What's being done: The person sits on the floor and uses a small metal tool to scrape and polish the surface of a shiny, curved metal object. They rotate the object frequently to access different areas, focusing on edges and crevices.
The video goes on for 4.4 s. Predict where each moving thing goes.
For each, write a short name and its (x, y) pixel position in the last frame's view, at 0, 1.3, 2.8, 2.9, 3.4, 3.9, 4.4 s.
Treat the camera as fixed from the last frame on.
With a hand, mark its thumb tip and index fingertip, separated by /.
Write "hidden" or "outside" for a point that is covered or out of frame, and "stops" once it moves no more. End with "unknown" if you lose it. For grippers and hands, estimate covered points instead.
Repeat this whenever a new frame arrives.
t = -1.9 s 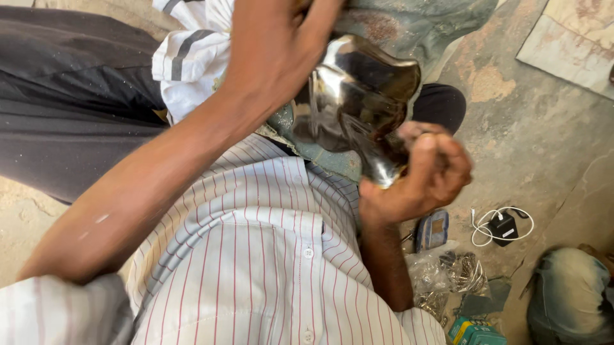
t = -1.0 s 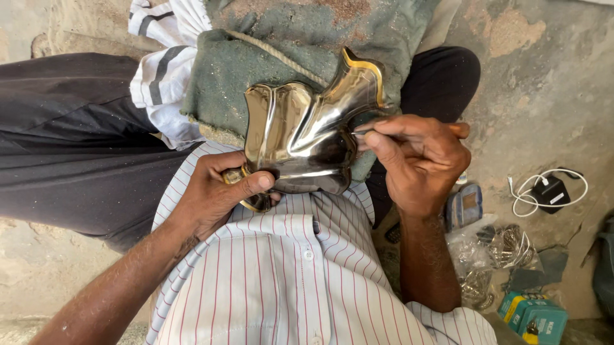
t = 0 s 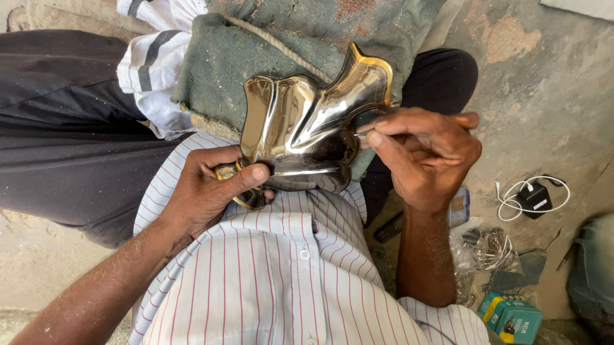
small metal scraper with wooden handle: (415, 127) (424, 128) (413, 178) (412, 175) (408, 171) (400, 192) (405, 189)
right hand: (378, 129)/(387, 126) (377, 130)/(391, 128) (380, 173)/(392, 170) (377, 172)/(389, 168) (375, 169)/(385, 165) (373, 182)/(385, 183) (378, 178)/(387, 180)

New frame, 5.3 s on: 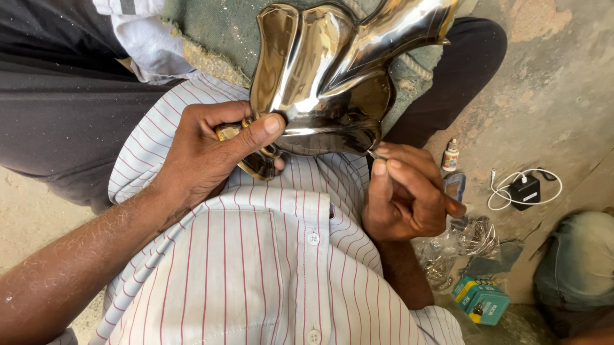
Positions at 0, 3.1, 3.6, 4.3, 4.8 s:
shiny curved metal teapot body: (326, 79) outside outside outside outside
small metal scraper with wooden handle: (415, 181) outside (503, 32) outside outside
left hand: (270, 125)/(283, 132) outside outside outside outside
right hand: (381, 160)/(390, 165) outside (450, 27)/outside outside outside

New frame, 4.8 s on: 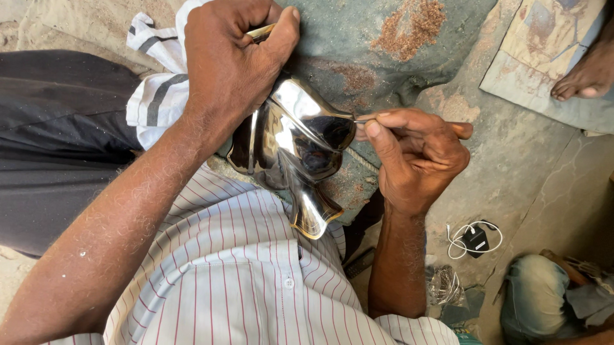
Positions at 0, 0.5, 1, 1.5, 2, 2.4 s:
small metal scraper with wooden handle: (413, 126) (402, 155) (394, 163) (391, 165) (405, 155) (411, 138)
left hand: (287, 15)/(282, 43) (282, 18)/(269, 50) (289, 19)/(270, 53) (288, 14)/(269, 49) (285, 14)/(277, 40) (283, 12)/(262, 47)
right hand: (374, 124)/(389, 119) (373, 145)/(385, 143) (370, 151)/(381, 149) (367, 154)/(378, 151) (376, 140)/(386, 140) (368, 125)/(383, 120)

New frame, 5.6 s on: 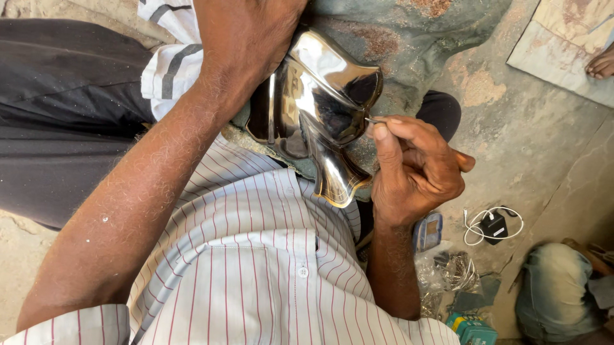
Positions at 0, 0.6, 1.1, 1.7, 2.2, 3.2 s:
small metal scraper with wooden handle: (419, 141) (410, 162) (394, 172) (432, 156) (420, 137) (410, 138)
right hand: (379, 127)/(396, 125) (374, 141)/(387, 142) (357, 153)/(367, 156) (389, 146)/(408, 137) (384, 128)/(395, 127) (374, 127)/(382, 125)

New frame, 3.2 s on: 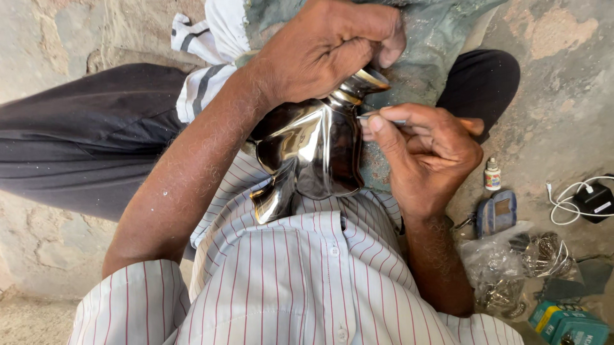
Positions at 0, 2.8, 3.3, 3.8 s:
small metal scraper with wooden handle: (420, 122) (422, 181) (424, 183) (443, 159)
right hand: (379, 115)/(387, 112) (393, 174)/(405, 174) (394, 177)/(405, 177) (408, 151)/(420, 148)

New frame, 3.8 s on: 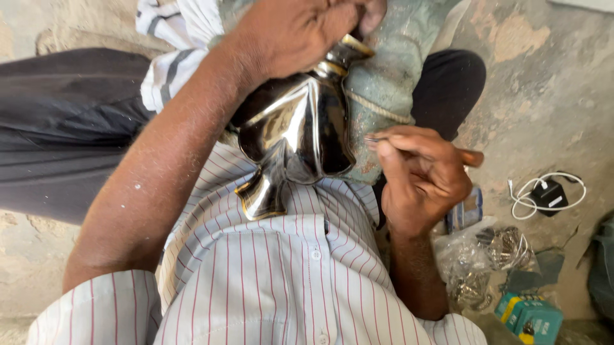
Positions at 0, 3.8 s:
small metal scraper with wooden handle: (423, 149) (409, 168)
right hand: (389, 141)/(402, 138) (378, 172)/(385, 169)

